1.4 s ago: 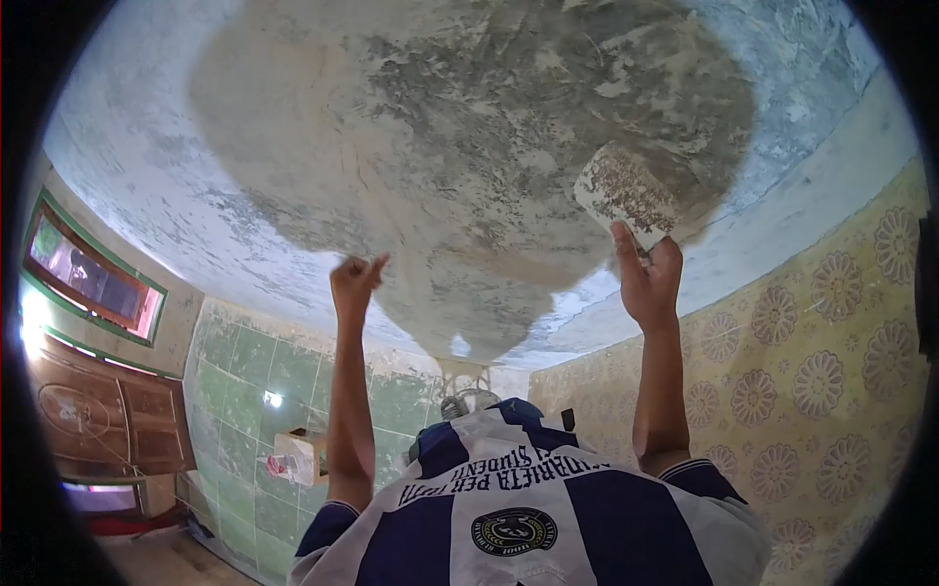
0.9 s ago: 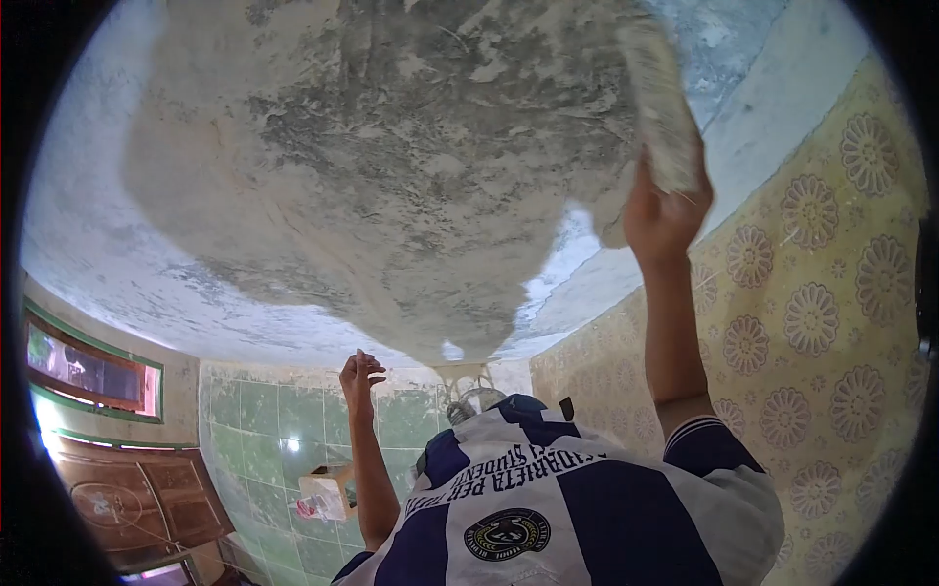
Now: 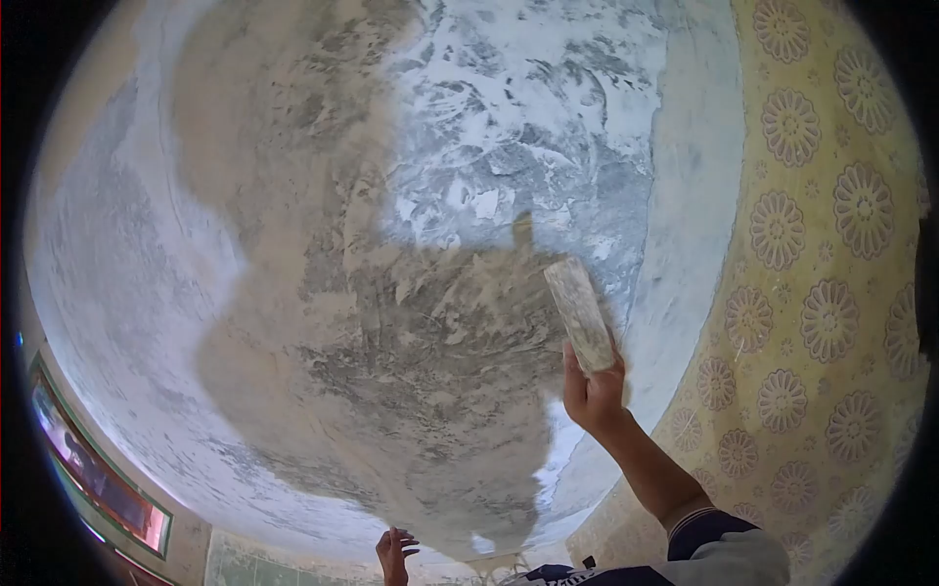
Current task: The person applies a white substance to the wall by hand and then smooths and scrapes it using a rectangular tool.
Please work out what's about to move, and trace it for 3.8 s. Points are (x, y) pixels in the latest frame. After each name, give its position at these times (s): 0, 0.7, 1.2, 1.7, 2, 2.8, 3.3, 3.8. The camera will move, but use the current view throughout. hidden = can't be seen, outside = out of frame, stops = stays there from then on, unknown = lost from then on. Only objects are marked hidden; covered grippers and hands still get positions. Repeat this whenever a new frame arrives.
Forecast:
worn rectangular sanding block: (580, 314) hidden hidden (597, 150) (581, 61) (399, 560) (394, 542) (436, 548)

